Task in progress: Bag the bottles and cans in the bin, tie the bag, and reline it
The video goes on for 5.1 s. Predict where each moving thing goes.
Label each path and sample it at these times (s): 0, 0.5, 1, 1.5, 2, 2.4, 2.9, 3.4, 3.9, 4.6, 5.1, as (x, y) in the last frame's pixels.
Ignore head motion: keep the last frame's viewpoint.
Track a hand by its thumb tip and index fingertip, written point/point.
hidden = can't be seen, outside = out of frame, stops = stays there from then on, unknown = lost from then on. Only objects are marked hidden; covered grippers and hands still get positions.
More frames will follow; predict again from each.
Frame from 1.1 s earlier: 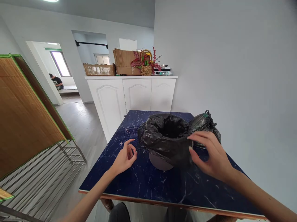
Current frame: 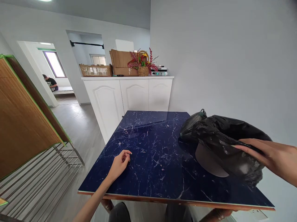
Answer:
left hand: (131, 155)/(132, 155) (130, 160)/(131, 160) (128, 162)/(129, 163) (127, 162)/(129, 162) stops
right hand: (243, 152)/(236, 142) (190, 173)/(184, 165) (181, 168)/(178, 168) (180, 168)/(179, 172) (180, 167)/(178, 172) (180, 166)/(178, 171) (180, 167)/(178, 172) (180, 159)/(181, 151) (179, 142)/(184, 132) (181, 141)/(183, 137) (179, 140)/(180, 136)

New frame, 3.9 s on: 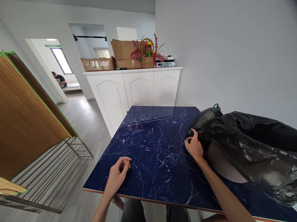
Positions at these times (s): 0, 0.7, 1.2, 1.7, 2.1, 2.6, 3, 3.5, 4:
translucent black trash bag: (203, 122) (203, 123) (203, 123) (202, 124) (202, 123) (194, 126) (177, 132) (171, 130) (160, 135)
left hand: (130, 161)/(131, 161) (129, 162)/(131, 161) (129, 161)/(130, 160) (129, 161)/(130, 160) (129, 161)/(130, 160) (129, 161)/(130, 161) (130, 161)/(130, 160) (130, 161)/(130, 160) (145, 159)/(148, 153)
right hand: (187, 141)/(192, 130) (189, 139)/(190, 135) (187, 138)/(188, 134) (181, 140)/(182, 134) (188, 139)/(190, 134) (177, 141)/(174, 136) (169, 147)/(165, 141) (174, 140)/(176, 131) (165, 149)/(162, 146)

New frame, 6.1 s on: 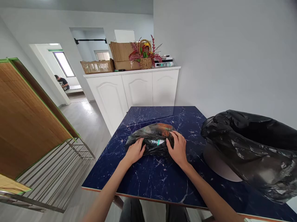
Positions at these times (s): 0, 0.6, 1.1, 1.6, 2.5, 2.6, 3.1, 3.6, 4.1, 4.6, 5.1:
clear bottle with teal cap: (152, 143) (138, 143) (113, 134) stops
clear bottle with teal cap: hidden hidden hidden hidden hidden hidden (146, 136) (146, 147) (147, 146) (136, 142) (97, 145)
left hand: (145, 145)/(145, 139) (131, 137)/(130, 134) (110, 119)/(110, 119) (115, 124)/(107, 119) (137, 140)/(136, 135) (139, 140)/(137, 136) (142, 141)/(141, 132) (129, 153)/(138, 145) (146, 152)/(143, 146) (130, 135)/(128, 132) (91, 130)/(89, 127)
right hand: (168, 140)/(170, 133) (171, 140)/(172, 133) (171, 140)/(172, 133) (165, 146)/(162, 139) (163, 144)/(161, 135) (163, 144)/(163, 134) (164, 143)/(165, 134) (165, 144)/(165, 137) stops

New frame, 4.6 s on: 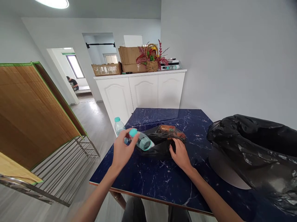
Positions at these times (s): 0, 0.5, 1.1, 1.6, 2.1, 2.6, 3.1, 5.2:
translucent black trash bag: (161, 142) (156, 144) (156, 144) (160, 142) (165, 140) (160, 144) (160, 142) (163, 152)
clear bottle with teal cap: (142, 141) (106, 142) (114, 140) stops
left hand: (137, 134)/(135, 132) (102, 127)/(100, 125) (113, 127)/(109, 123) (149, 155)/(153, 148) (157, 147)/(158, 142) (157, 140)/(161, 132) (165, 144)/(165, 123) (166, 134)/(165, 133)
right hand: (170, 145)/(170, 138) (170, 146)/(170, 139) (171, 145)/(168, 139) (171, 144)/(172, 137) (174, 141)/(178, 135) (174, 143)/(172, 137) (177, 148)/(170, 136) (173, 144)/(170, 143)

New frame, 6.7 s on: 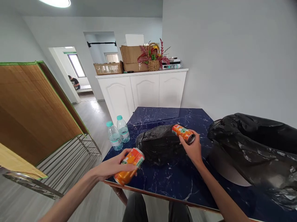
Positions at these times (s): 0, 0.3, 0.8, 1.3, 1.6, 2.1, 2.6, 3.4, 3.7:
translucent black trash bag: (160, 145) (160, 145) (160, 145) (160, 145) (160, 145) (159, 160) (177, 186) (187, 189) (174, 190)
orange soda can: (129, 166) (104, 160) (105, 159) (108, 152) stops
orange soda can: (183, 134) (162, 137) (129, 146) (125, 142) (127, 140) stops
left hand: (136, 168)/(138, 157) (106, 168)/(107, 154) (107, 165)/(105, 151) (111, 158)/(108, 140) (109, 157)/(97, 142) (139, 166)/(138, 156) (141, 154)/(140, 149) (146, 156)/(143, 157) (139, 164)/(131, 156)
right hand: (180, 137)/(189, 130) (161, 145)/(167, 133) (127, 150)/(129, 140) (124, 146)/(127, 133) (140, 146)/(138, 137) (169, 180)/(173, 183) (204, 194)/(205, 197) (224, 198)/(228, 198) (209, 198)/(214, 178)

